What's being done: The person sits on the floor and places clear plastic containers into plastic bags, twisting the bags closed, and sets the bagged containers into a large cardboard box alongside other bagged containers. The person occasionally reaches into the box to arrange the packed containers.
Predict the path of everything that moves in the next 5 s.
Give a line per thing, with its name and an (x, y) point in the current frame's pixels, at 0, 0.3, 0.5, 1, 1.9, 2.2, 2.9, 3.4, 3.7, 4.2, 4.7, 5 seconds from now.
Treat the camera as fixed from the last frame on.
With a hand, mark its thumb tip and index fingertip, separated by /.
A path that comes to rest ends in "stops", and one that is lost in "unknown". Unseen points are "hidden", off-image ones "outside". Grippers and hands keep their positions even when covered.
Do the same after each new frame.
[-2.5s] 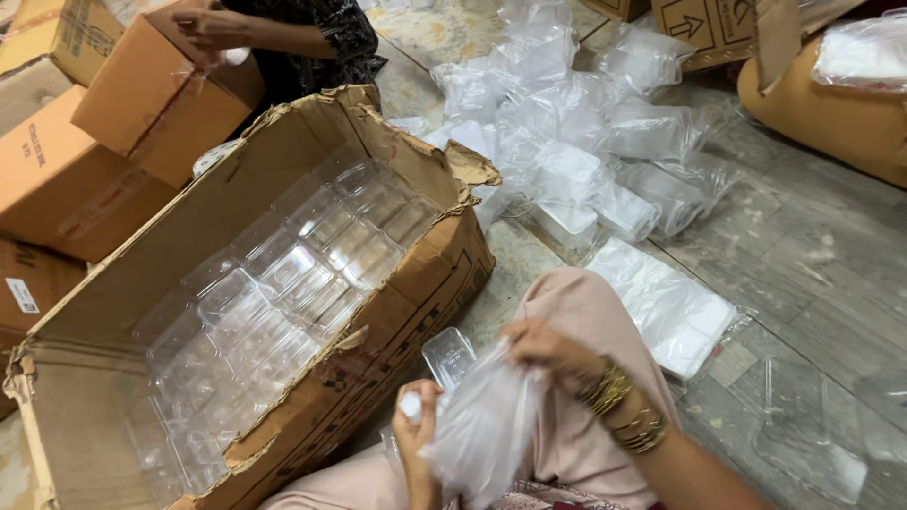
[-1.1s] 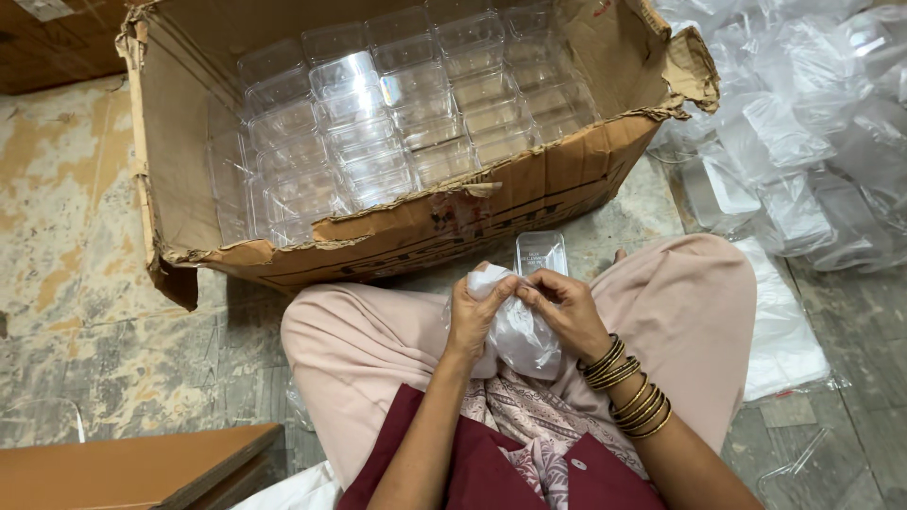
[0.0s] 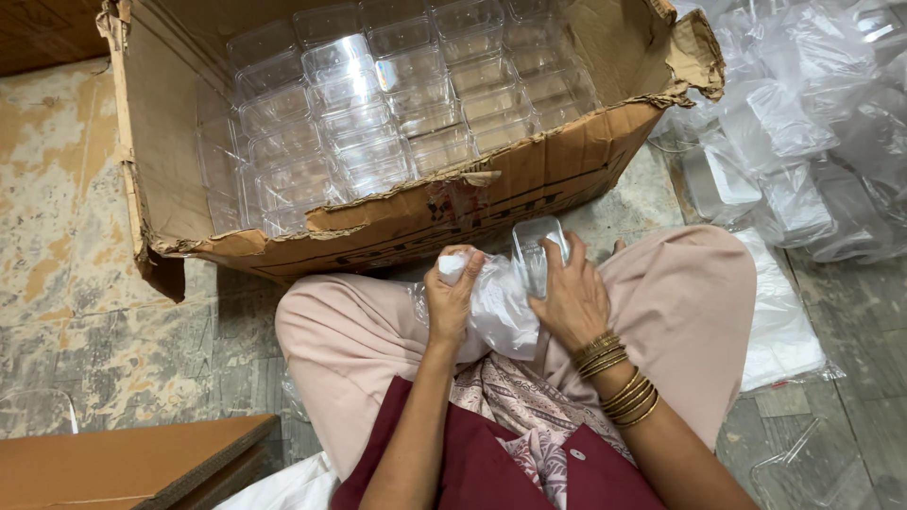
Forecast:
bunch of thin plastic bags: (495, 300) (502, 301) (502, 300) (512, 312) (517, 317) (514, 323) (502, 307) (494, 317) (487, 303) (498, 326) (500, 321) (492, 309)
clear plastic container: (540, 252) (539, 256) (529, 254) (546, 250) (546, 250) (546, 250) (546, 250) (527, 274) (517, 284) (593, 299) (787, 83) hidden
translucent plastic bag: hidden hidden hidden hidden hidden hidden (541, 292) (522, 292) (510, 298) (598, 289) (791, 81) hidden
left hand: (479, 256)/(479, 260) (491, 257)/(482, 273) (488, 257)/(485, 270) (509, 273)/(504, 278) (512, 278)/(511, 273) (512, 285)/(505, 295) (505, 271)/(510, 263) (500, 253)/(494, 266) (487, 252)/(488, 247) (513, 267)/(514, 275) (496, 292)/(509, 265) (502, 261)/(504, 262)
right hand: (526, 291)/(549, 239) (541, 271)/(544, 231) (526, 272)/(523, 213) (522, 280)/(526, 279) (531, 281)/(528, 278) (538, 280)/(536, 281) (584, 275)/(579, 238) (552, 266)/(536, 249) (543, 271)/(537, 240) (684, 238)/(676, 245) (852, 63)/(863, 50) (626, 181)/(622, 173)

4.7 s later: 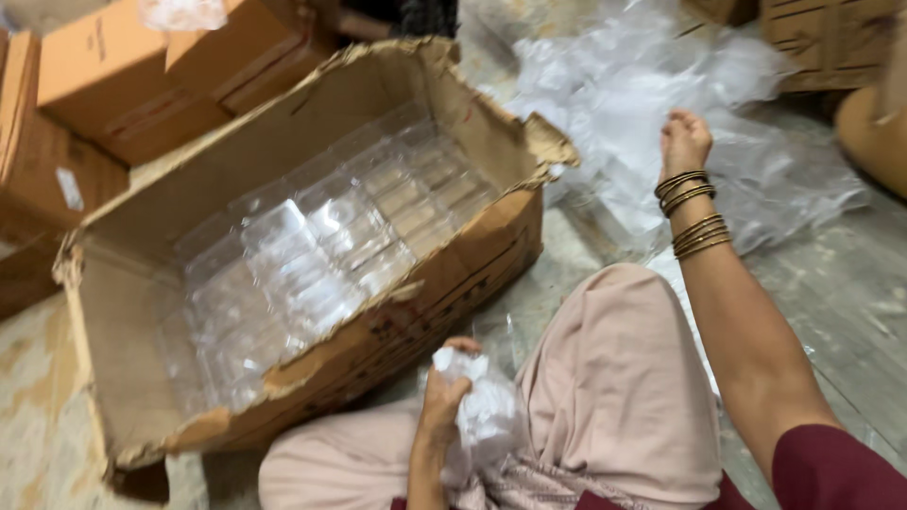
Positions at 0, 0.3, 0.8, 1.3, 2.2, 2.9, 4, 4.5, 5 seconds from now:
bunch of thin plastic bags: (482, 411) (473, 401) (461, 394) (454, 392) (460, 390) (471, 393) (478, 404) (473, 404) (462, 417)
clear plastic container: (496, 340) (496, 340) (496, 340) (498, 333) hidden hidden (471, 351) (474, 359) (461, 362)
left hand: (469, 383)/(472, 353) (466, 351)/(470, 352) (439, 342)/(447, 346) (421, 347)/(425, 343) (446, 346)/(442, 358) (446, 349)/(451, 349) (446, 340)/(442, 343) (457, 344)/(455, 347) (451, 340)/(452, 336)
right hand: (667, 106)/(670, 97) (536, 249)/(531, 244) (484, 325)/(489, 317) (499, 367)/(481, 315) (463, 348)/(465, 347) (474, 336)/(471, 334) (488, 327)/(468, 313) (479, 344)/(476, 329) (479, 327)/(469, 310)

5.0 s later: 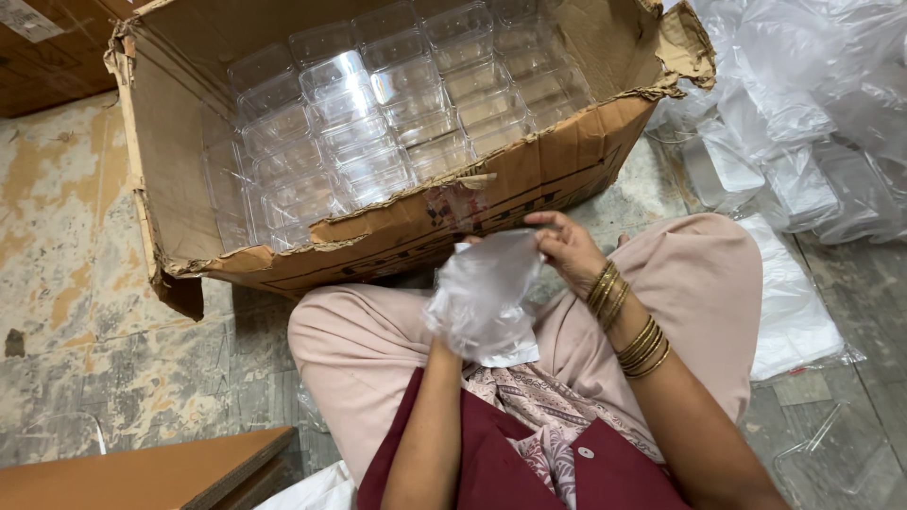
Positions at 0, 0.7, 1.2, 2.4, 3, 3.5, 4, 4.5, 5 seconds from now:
bunch of thin plastic bags: (482, 323) (481, 326) (469, 315) (497, 345) (490, 345) (463, 330) (429, 343) (461, 335) (478, 343)
clear plastic container: (496, 272) (671, 223) hidden hidden hidden hidden hidden hidden hidden
translucent plastic bag: (490, 286) (683, 222) (873, 145) hidden hidden hidden hidden hidden hidden
clear plastic container: hidden hidden hidden (435, 99) (386, 177) (367, 159) (546, 266) (535, 262) (532, 278)
left hand: (491, 247)/(492, 245) (480, 270)/(483, 274) (484, 282)/(499, 277) (554, 295)/(562, 286) (554, 282)/(557, 273) (526, 284)/(532, 275) (487, 319)/(502, 309) (518, 304)/(526, 293) (534, 295)/(543, 284)
right hand: (526, 242)/(519, 223) (778, 191)/(772, 181) (859, 140)/outside (463, 103)/(460, 64) (432, 209)/(401, 147) (421, 176)/(379, 113) (569, 314)/(586, 242) (550, 297)/(554, 259) (585, 213)/(570, 211)

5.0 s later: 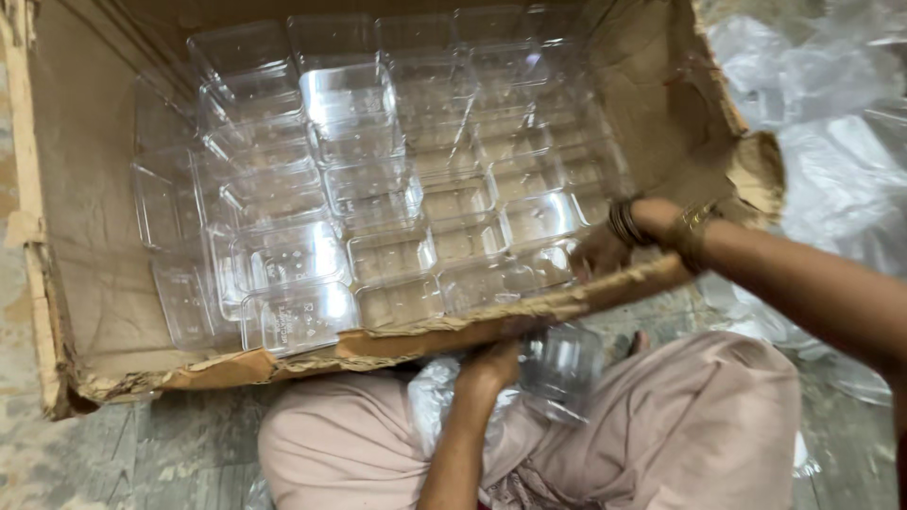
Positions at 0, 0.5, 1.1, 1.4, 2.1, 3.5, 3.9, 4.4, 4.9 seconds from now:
bunch of thin plastic bags: (446, 399) (459, 420) (460, 423) (461, 413) (442, 389) (484, 405) (478, 397) (461, 373) (422, 377)
clear plastic container: (492, 288) (492, 288) (452, 324) (444, 290) (581, 371) (601, 379) stops
clear plastic container: (299, 317) (299, 317) (299, 317) (299, 317) (299, 317) (299, 325) (282, 313) (266, 275) (649, 339)
left hand: (513, 354)/(520, 340) (527, 362)/(530, 345) (538, 341)/(529, 323) (534, 343)/(523, 328) (521, 385)/(518, 373) (561, 333)/(554, 308) (556, 337)/(547, 309) (535, 330)/(534, 308) (491, 342)/(493, 327)
right hand: (596, 293)/(571, 280) (563, 305)/(541, 270) (465, 353)/(402, 319) (484, 315)/(412, 262) (581, 373)/(635, 319) (371, 329)/(317, 300) (350, 362)/(304, 285) (362, 322)/(302, 232) (634, 413)/(713, 345)

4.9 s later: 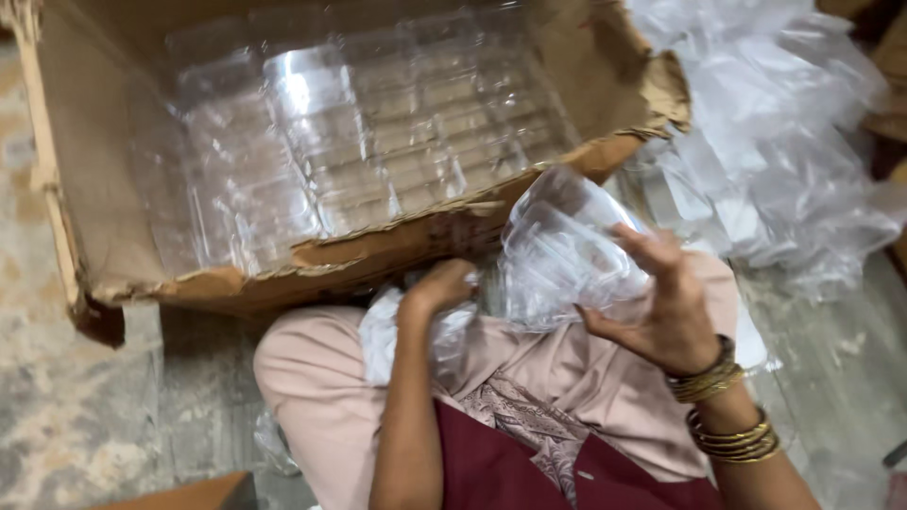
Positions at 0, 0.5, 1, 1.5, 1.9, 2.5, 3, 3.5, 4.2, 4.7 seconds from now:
bunch of thin plastic bags: (411, 333) (494, 318) (550, 376) (545, 390) (542, 385) (542, 391) (511, 369) (522, 351) (551, 433) (567, 356)
clear plastic container: (574, 234) (594, 250) (594, 250) (594, 250) (594, 250) (594, 250) (594, 250) (648, 257) (640, 258) (640, 258)
left hand: (471, 294)/(473, 283) (480, 258)/(508, 227) (558, 296)/(565, 277) (572, 308)/(545, 317) (577, 312)/(567, 319) (573, 315)/(570, 309) (527, 289)/(517, 308) (515, 273)/(501, 293) (570, 364)/(547, 369) (558, 294)/(571, 266)
right hand: (581, 311)/(625, 228) (593, 327)/(668, 243) (632, 292)/(611, 294) (597, 331)/(606, 308) (592, 318)/(587, 309) (598, 325)/(589, 313) (590, 313)/(645, 271) (635, 285)/(658, 208) (606, 356)/(602, 341) (685, 300)/(691, 249)

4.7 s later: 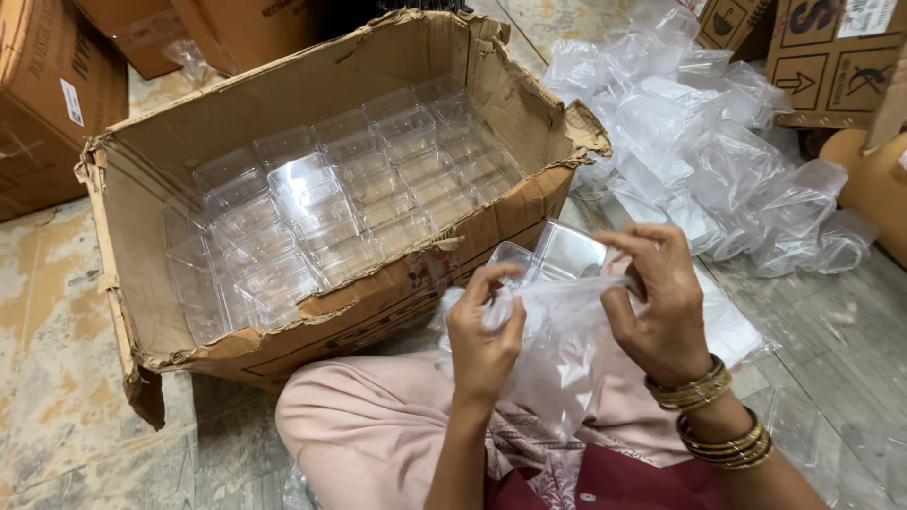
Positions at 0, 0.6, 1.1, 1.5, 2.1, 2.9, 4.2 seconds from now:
bunch of thin plastic bags: (536, 351) (532, 367) (548, 363) (510, 349) (517, 310) (553, 322) (532, 360)
clear plastic container: (571, 255) (553, 307) (561, 326) (630, 282) hidden hidden hidden
translucent plastic bag: (564, 326) (550, 339) (566, 347) (638, 280) hidden hidden hidden
left hand: (516, 300)/(519, 274) (514, 271)/(520, 287) (524, 286)/(519, 279) (521, 288)/(508, 297) (514, 290)/(518, 269) (560, 298)/(544, 287) (558, 288)/(547, 287)
right hand: (622, 284)/(609, 240) (601, 287)/(569, 275) (583, 319)/(558, 286) (715, 257)/(708, 254) (666, 200)/(644, 191) (597, 265)/(582, 261) (591, 312)/(574, 303)

